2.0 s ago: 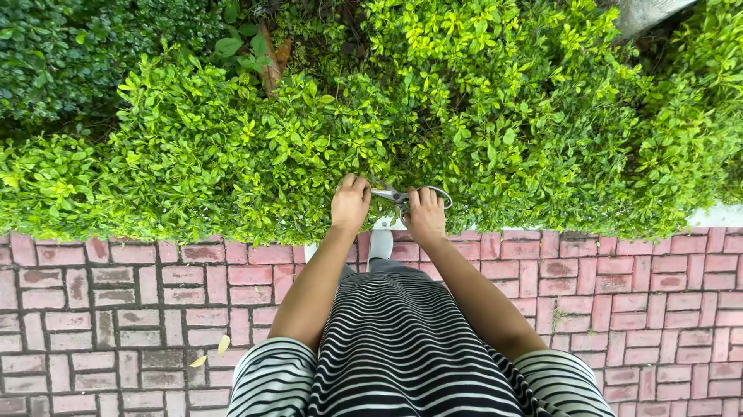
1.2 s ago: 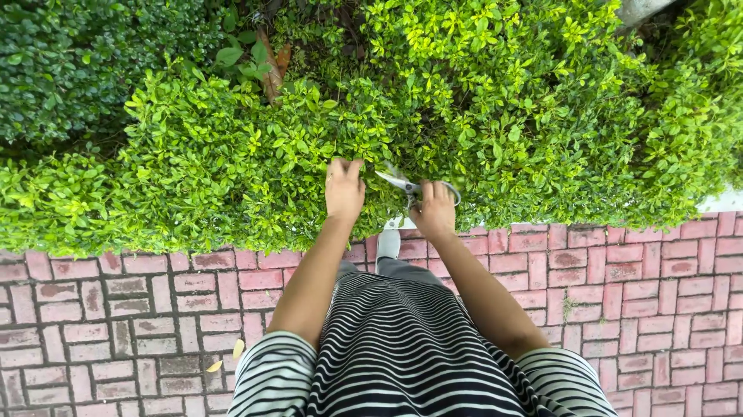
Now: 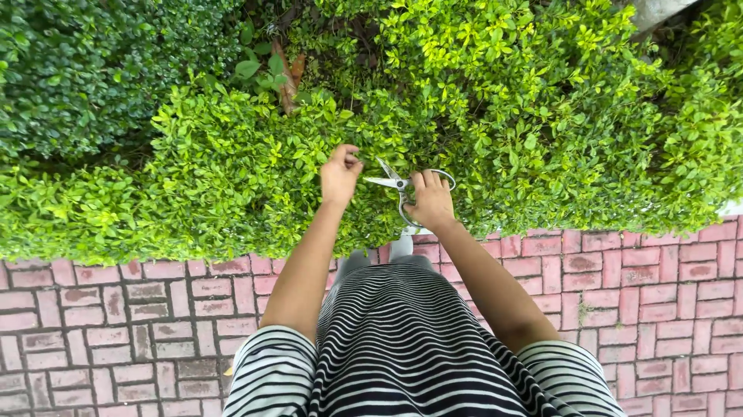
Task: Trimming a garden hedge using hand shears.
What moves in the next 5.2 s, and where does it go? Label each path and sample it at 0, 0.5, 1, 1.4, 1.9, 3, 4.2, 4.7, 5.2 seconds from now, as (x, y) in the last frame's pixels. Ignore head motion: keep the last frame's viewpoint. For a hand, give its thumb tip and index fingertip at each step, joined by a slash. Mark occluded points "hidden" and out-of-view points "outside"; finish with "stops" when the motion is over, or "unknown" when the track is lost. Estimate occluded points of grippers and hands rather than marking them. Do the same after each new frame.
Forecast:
silver garden shears: (401, 184) (395, 195) (367, 187) (371, 212) (370, 202) (404, 173) (415, 130) (400, 110) (427, 166)
left hand: (359, 165)/(356, 152) (329, 167)/(337, 154) (335, 173)/(338, 170) (334, 204)/(335, 190) (322, 173)/(321, 173) (345, 151)/(349, 144) (363, 82)/(362, 83) (362, 86)/(362, 85) (378, 136)/(374, 125)
right hand: (406, 206)/(412, 175) (398, 220)/(409, 189) (374, 206)/(378, 188) (376, 231)/(384, 205) (380, 223)/(381, 203) (399, 198)/(420, 169) (421, 150)/(427, 128) (408, 130)/(409, 108) (425, 189)/(434, 173)

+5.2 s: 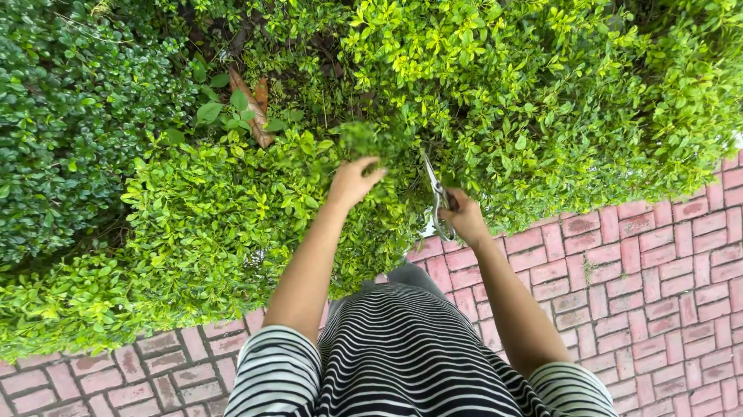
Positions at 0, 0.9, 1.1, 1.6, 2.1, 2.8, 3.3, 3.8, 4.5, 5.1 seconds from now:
silver garden shears: (438, 189) (422, 229) (428, 230) (468, 243) (454, 227) (434, 198) (434, 198) (460, 198) (441, 240) (438, 216)
left hand: (387, 172)/(379, 159) (414, 263)/(420, 264) (416, 241)/(426, 242) (405, 219)/(417, 203) (404, 224)/(418, 209) (406, 224)/(413, 213) (404, 223)/(415, 209) (404, 265)/(407, 265) (395, 235)/(406, 222) (399, 236)/(409, 225)
right hand: (440, 212)/(445, 194) (422, 233)/(431, 221) (434, 244)/(439, 224) (470, 264)/(476, 234) (461, 246)/(464, 225) (439, 224)/(447, 191) (446, 216)/(447, 192) (465, 218)/(469, 197) (452, 263)/(451, 225) (456, 232)/(450, 215)

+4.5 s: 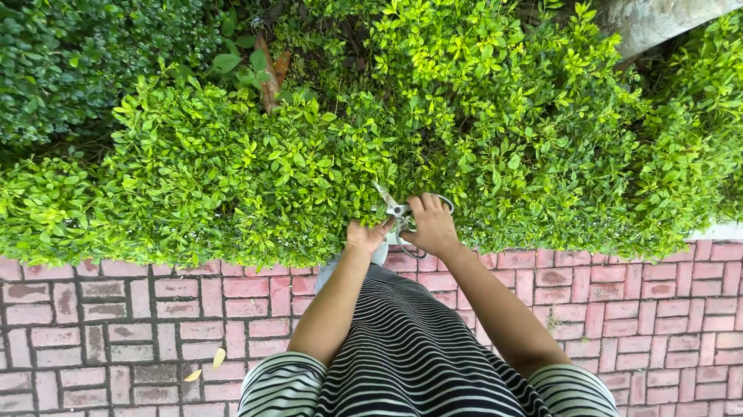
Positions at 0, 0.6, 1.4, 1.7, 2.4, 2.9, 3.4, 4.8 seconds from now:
silver garden shears: (398, 211) (401, 188) (405, 237) (390, 225) (381, 216) (395, 206) (390, 250) (358, 230)
left hand: (359, 207)/(373, 198) (362, 207)/(375, 200) (362, 206)/(374, 199) (359, 204)/(373, 197) (359, 211)/(364, 206) (326, 261)/(332, 253) (314, 220)/(336, 216) (322, 218)/(335, 210)
right hand: (404, 236)/(411, 197) (415, 208)/(413, 190) (408, 262)/(414, 225) (400, 245)/(401, 215) (399, 229)/(390, 211) (396, 229)/(405, 208) (388, 270)/(393, 252) (360, 253)/(370, 231)

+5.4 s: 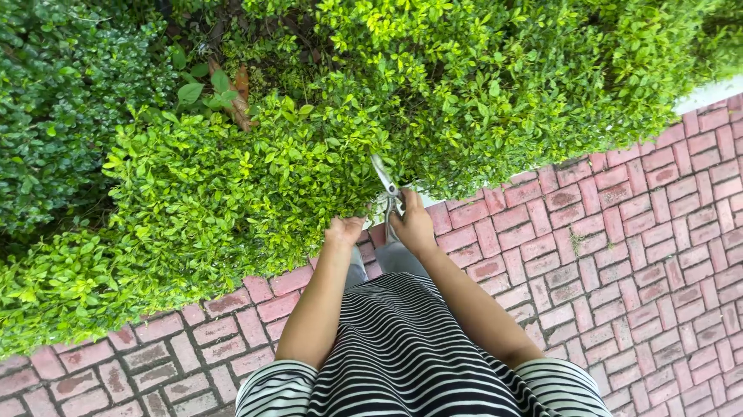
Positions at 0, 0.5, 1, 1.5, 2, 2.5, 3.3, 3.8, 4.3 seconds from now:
silver garden shears: (392, 190) (471, 156) (515, 149) (485, 129) (485, 149) (518, 137) (510, 159) (534, 127) (534, 118)
left hand: (337, 202)/(349, 192) (369, 233)/(388, 228) (421, 174)/(438, 167) (431, 166)/(436, 158) (435, 170)/(438, 162) (431, 167)/(440, 161) (429, 170)/(439, 165) (418, 181)/(420, 178) (521, 119)/(524, 99)
right hand: (392, 213)/(399, 190) (471, 181)/(477, 160) (521, 170)/(529, 139) (502, 143)/(496, 126) (503, 172)/(494, 138) (526, 155)/(527, 125) (517, 182)/(521, 147) (534, 155)/(549, 120) (540, 144)/(552, 108)

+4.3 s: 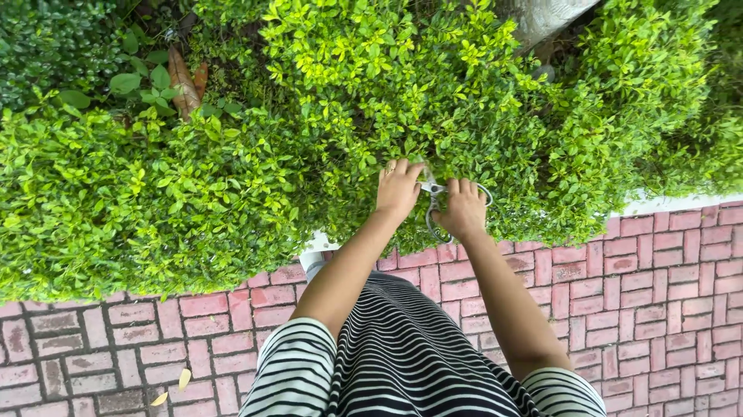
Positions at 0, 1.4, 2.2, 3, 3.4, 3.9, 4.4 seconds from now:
silver garden shears: (434, 188) (448, 188) (412, 166) (346, 148) (333, 139) (293, 183) (290, 174)
left hand: (418, 186)/(423, 167) (385, 159)/(386, 158) (388, 157)/(387, 150) (277, 146)/(280, 135) (309, 128)/(311, 126) (249, 134)/(251, 133) (267, 150)/(266, 150)
right hand: (434, 215)/(454, 182) (450, 212)/(464, 184) (428, 171)/(424, 155) (356, 167)/(359, 138) (349, 152)/(346, 133) (296, 208)/(309, 173) (293, 192)/(303, 172)

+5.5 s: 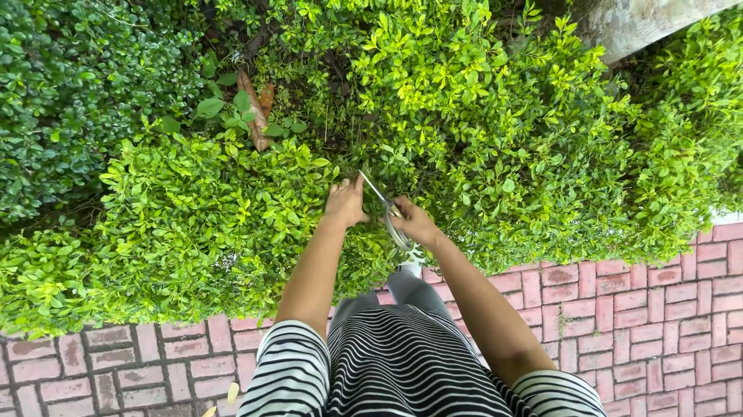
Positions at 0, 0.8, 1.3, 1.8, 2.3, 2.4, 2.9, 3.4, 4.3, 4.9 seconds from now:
silver garden shears: (389, 210) (381, 199) (376, 197) (381, 207) (378, 198) (381, 190) (388, 214) (380, 213) (368, 194) (323, 187)
left hand: (369, 223)/(359, 174) (348, 196)/(334, 180) (350, 195)/(335, 180) (348, 195)/(329, 177) (350, 197)/(335, 179) (350, 197)/(341, 183) (350, 190)/(343, 188) (353, 187)/(342, 184) (286, 171)/(277, 153) (271, 155)/(273, 156)
right hand: (388, 218)/(392, 202) (387, 222)/(390, 196) (385, 220)/(389, 190) (379, 232)/(390, 201) (389, 217)/(388, 195) (394, 212)/(390, 191) (395, 233)/(396, 200) (394, 224)/(389, 202) (378, 216)/(382, 187) (336, 199)/(335, 185)

